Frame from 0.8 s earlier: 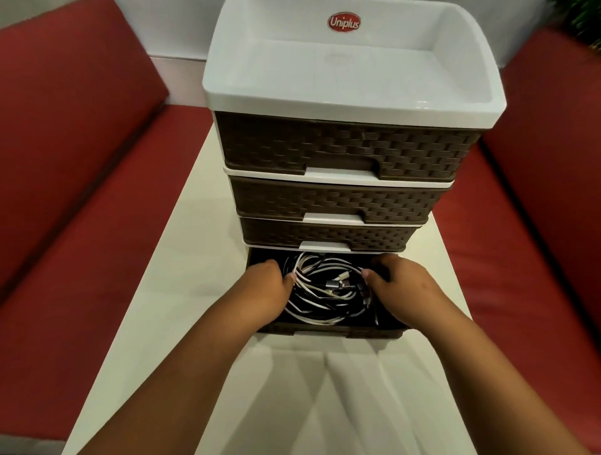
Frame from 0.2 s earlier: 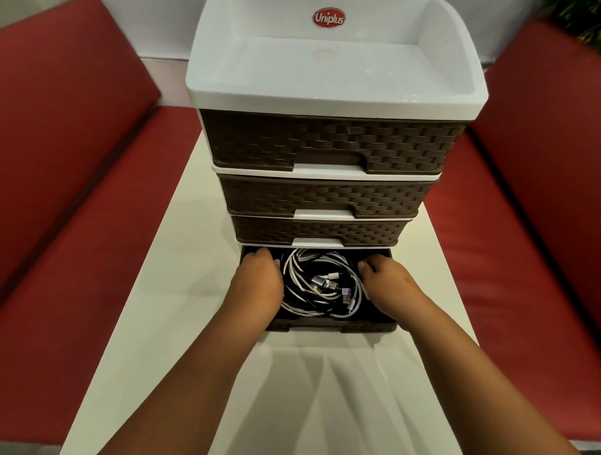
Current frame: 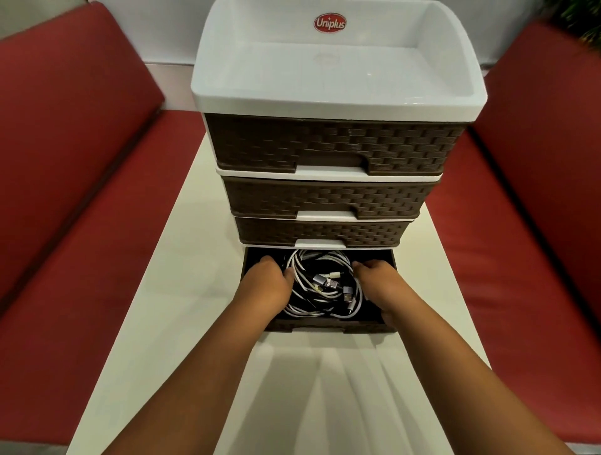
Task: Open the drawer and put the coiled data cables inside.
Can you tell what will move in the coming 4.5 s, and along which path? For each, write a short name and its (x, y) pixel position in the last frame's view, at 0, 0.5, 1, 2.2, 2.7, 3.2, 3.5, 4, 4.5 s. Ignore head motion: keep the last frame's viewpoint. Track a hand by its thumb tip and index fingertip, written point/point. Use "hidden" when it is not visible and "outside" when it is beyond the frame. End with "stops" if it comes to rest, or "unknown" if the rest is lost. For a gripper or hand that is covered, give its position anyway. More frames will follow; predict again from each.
bundle of coiled black and white data cables: (323, 284) (324, 284) (327, 285) (304, 281) (300, 279) (309, 266) stops
brown woven-pattern plastic drawer: (318, 301) (318, 301) (318, 301) (318, 301) (318, 301) (318, 301) (320, 299) (318, 277) (317, 263)
left hand: (290, 264)/(274, 269) (295, 272)/(274, 260) (323, 300)/(325, 270) (246, 268)/(246, 274) (244, 267)/(245, 274) (244, 282)/(249, 280) (252, 324)/(246, 290) (252, 286)/(241, 259) (258, 258)/(250, 232)
right hand: (351, 260)/(346, 270) (353, 263)/(356, 271) (348, 294)/(358, 274) (283, 299)/(283, 273) (301, 284)/(320, 265) (340, 297)/(362, 267) (362, 335)/(401, 288) (364, 296)/(394, 252) (362, 267)/(379, 238)

